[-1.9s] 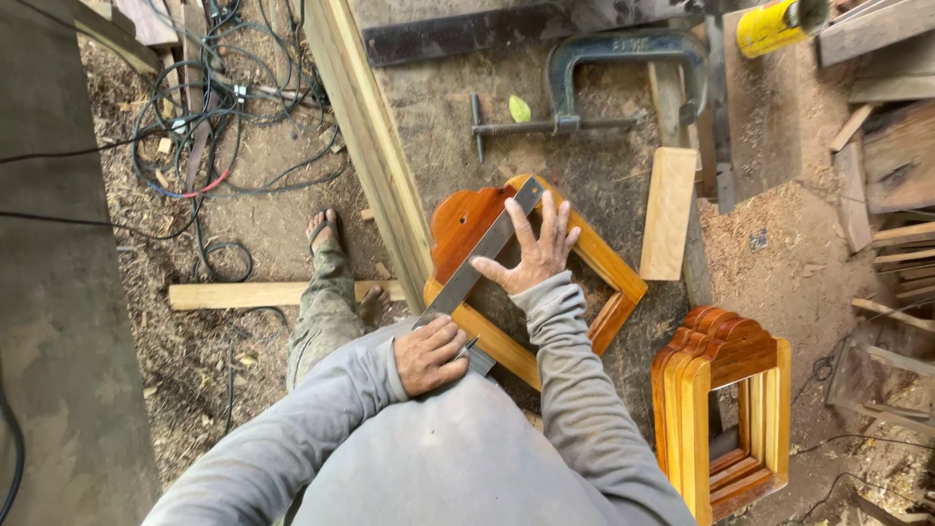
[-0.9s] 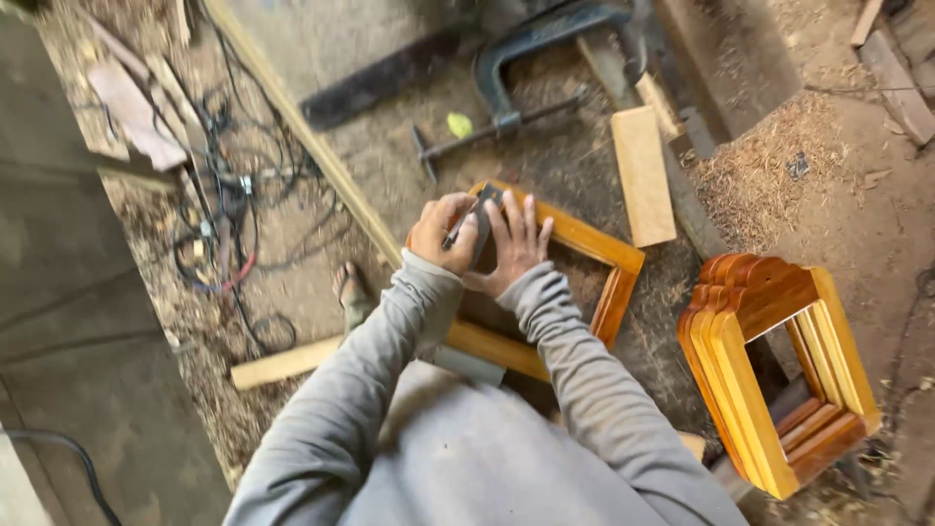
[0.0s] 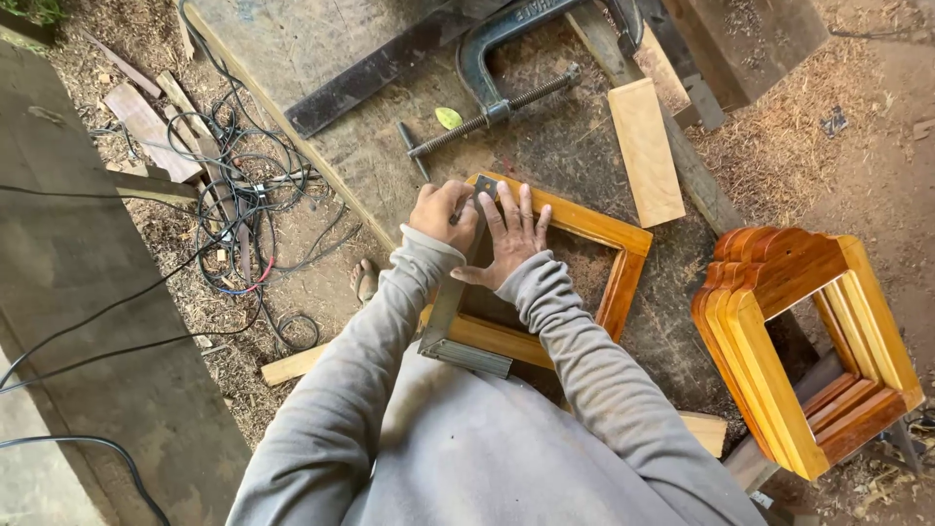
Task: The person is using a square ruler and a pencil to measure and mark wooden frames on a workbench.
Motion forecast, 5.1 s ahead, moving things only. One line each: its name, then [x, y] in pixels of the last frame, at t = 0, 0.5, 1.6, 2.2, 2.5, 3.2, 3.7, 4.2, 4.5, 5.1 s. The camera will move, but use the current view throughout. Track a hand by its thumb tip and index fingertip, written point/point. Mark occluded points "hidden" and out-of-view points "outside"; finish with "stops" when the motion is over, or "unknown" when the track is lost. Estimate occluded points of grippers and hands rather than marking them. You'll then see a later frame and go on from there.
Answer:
metal try square: [453, 289] [459, 278] [458, 270] [457, 264] [453, 264] [458, 288] [461, 282] [463, 274] [463, 273] [504, 295]
grey pencil: [460, 209] [423, 304] [419, 306] [411, 326] [406, 334] [459, 224] [466, 219] [431, 309] [410, 363] [412, 388]
left hand: [470, 206]/[468, 191] [432, 300]/[438, 285] [431, 296]/[436, 282] [418, 326]/[421, 316] [411, 333]/[412, 327] [467, 225]/[471, 203] [474, 211]/[477, 192] [429, 319]/[435, 305] [405, 364]/[412, 356] [434, 374]/[436, 375]
right hand: [453, 277]/[487, 194] [454, 279]/[488, 194] [455, 276]/[488, 193] [453, 275]/[488, 190] [451, 274]/[487, 188] [458, 277]/[491, 197] [460, 275]/[493, 196] [457, 282]/[491, 200] [458, 281]/[494, 198] [481, 392]/[501, 322]

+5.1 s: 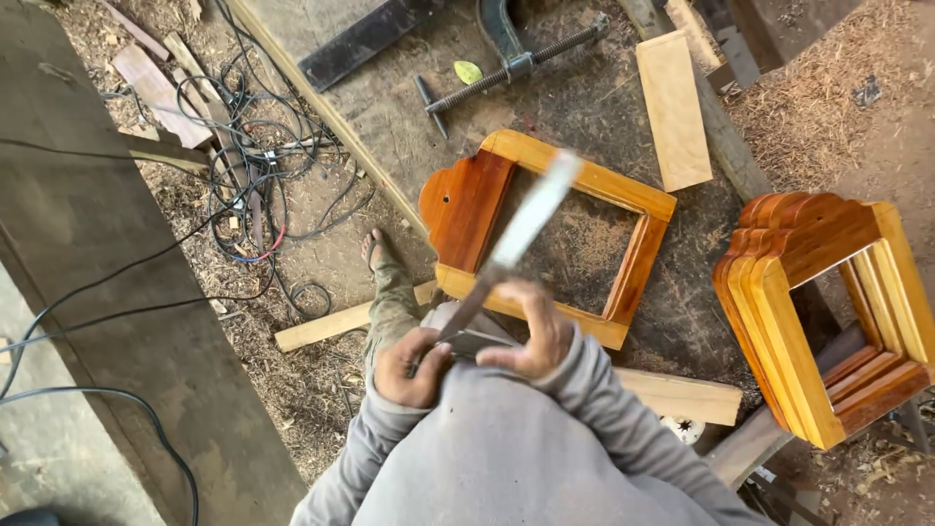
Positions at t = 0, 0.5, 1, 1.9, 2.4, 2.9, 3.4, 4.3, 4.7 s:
metal try square: [501, 263] [719, 365] [775, 424] [745, 404] [720, 394] stops
grey pencil: [418, 359] [435, 353] [455, 327] [481, 292] [448, 292] hidden hidden hidden hidden
pair of orange varnished wooden frames: [833, 311] [833, 311] [833, 311] [833, 311] [816, 297] [849, 309] [845, 295] [526, 245] [532, 238]
left hand: [439, 345]/[442, 346] [461, 331]/[463, 323] [472, 324]/[460, 310] [487, 293]/[502, 263] [457, 298]/[467, 270] [470, 298]/[480, 271] [530, 308]/[510, 251] [441, 309]/[417, 267] [434, 303]/[412, 271]
right hand: [483, 362]/[502, 292] [582, 358]/[582, 346] [658, 409]/[671, 405] [661, 391]/[668, 410] [750, 340]/[811, 336] [839, 357]/[867, 333] [906, 222]/[933, 153] [546, 200]/[561, 155] [614, 223]/[639, 189]

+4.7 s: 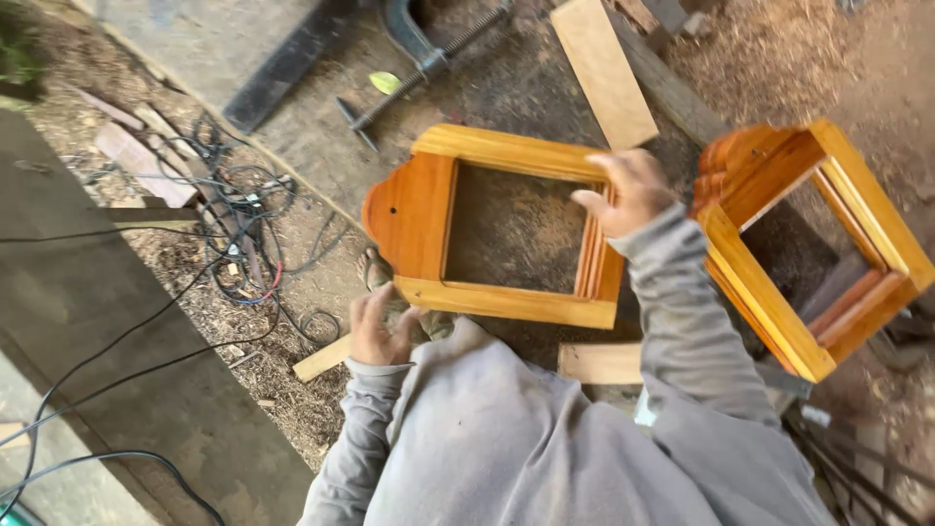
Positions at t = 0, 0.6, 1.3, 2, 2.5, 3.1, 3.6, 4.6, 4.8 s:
metal try square: [646, 409] [723, 355] [602, 251] [451, 240] [459, 232] [448, 240] [446, 239] stops
left hand: [416, 311]/[388, 284] [459, 292]/[451, 274] [496, 349]/[486, 319] [486, 333]/[492, 299] [480, 333]/[491, 300] [471, 341]/[484, 308] stops
right hand: [578, 198]/[595, 160] [639, 386]/[677, 380] [578, 360]/[585, 327] [512, 329]/[500, 296] [518, 297]/[513, 260] [466, 218]/[480, 147] stops

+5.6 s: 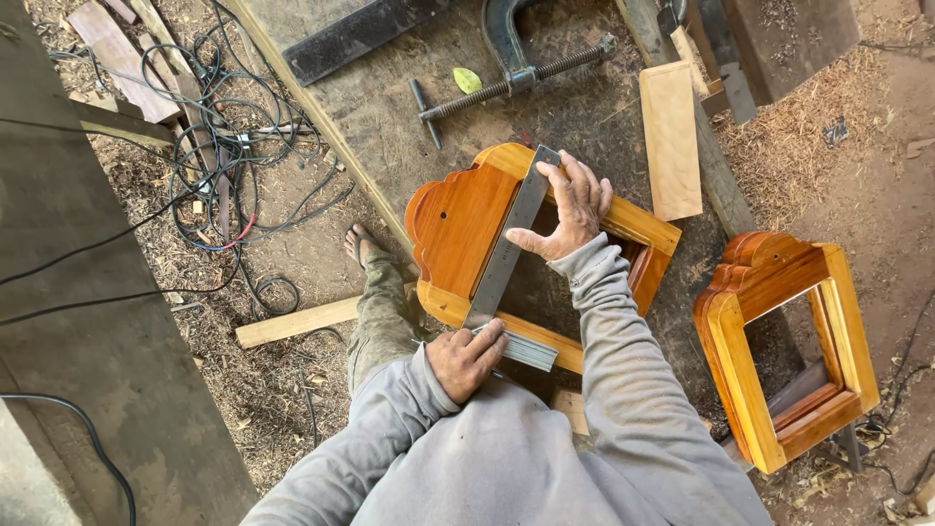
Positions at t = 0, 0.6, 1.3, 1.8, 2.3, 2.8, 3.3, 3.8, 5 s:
metal try square: [505, 256] [508, 254] [505, 258] [504, 256] [505, 256] [502, 256] [502, 281] stops
grey pencil: hidden hidden hidden [445, 354] [447, 352] [445, 350] [468, 278] [502, 219] [491, 218]
left hand: [484, 359]/[501, 332] [484, 360]/[503, 333] [462, 367]/[462, 351] [459, 339]/[459, 325] [461, 336]/[462, 324] [460, 334]/[462, 325] [490, 254]/[493, 240] [520, 210]/[524, 197] [505, 207]/[512, 190]

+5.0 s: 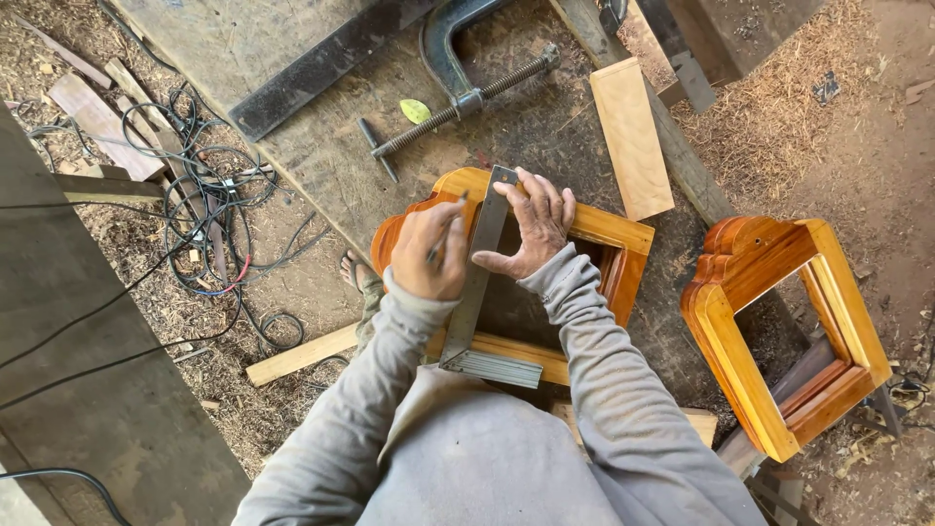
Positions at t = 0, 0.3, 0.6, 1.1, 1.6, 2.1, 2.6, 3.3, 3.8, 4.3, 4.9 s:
metal try square: [475, 285] [476, 270] [482, 262] [551, 302] [549, 225] [550, 208] stops
grey pencil: [443, 237] [494, 322] [502, 335] [540, 371] [460, 196] [461, 190] [461, 184] [458, 182] [442, 209] stops
left hand: [456, 223]/[458, 206] [488, 362]/[489, 338] [484, 378]/[497, 353] [521, 401]/[532, 388] [473, 247]/[471, 221] [474, 234]/[474, 212] [476, 224]/[474, 203] [476, 222]/[473, 204] [461, 199]/[456, 183] [458, 188]/[459, 173] [460, 187]/[460, 173]
right hand: [473, 259]/[502, 186] [473, 260]/[501, 187] [484, 259]/[514, 240] [558, 264]/[528, 250] [562, 224]/[563, 213] [551, 232]/[554, 194] stops

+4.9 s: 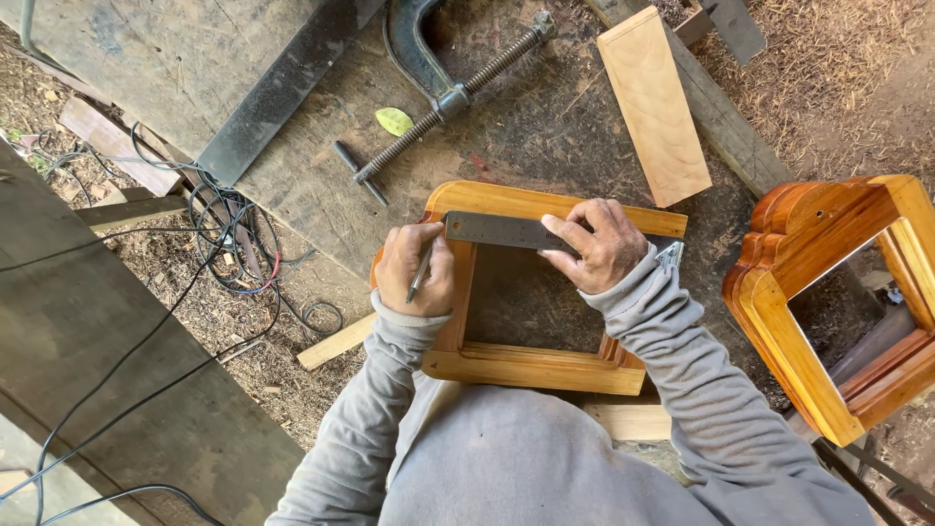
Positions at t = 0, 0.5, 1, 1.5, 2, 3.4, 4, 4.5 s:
metal try square: [544, 234] [548, 234] [533, 348] [518, 391] [518, 388] [517, 384] [578, 406] [495, 338]
grey pencil: [421, 270] [416, 267] [396, 434] [407, 451] [410, 450] [402, 445] [382, 511] [509, 435]
left hand: [437, 238]/[434, 225] [436, 240]/[432, 229] [410, 413]/[404, 386] [421, 437]/[412, 412] [421, 431]/[415, 409] [414, 413]/[413, 405] [377, 475]/[367, 453] [497, 475]/[512, 451]
right hand: [550, 258]/[549, 221] [551, 257]/[550, 219] [539, 358]/[542, 327] [521, 410]/[519, 383] [520, 405]/[519, 379] [524, 401]/[521, 375] [564, 411]/[582, 380] [503, 305]/[488, 287]

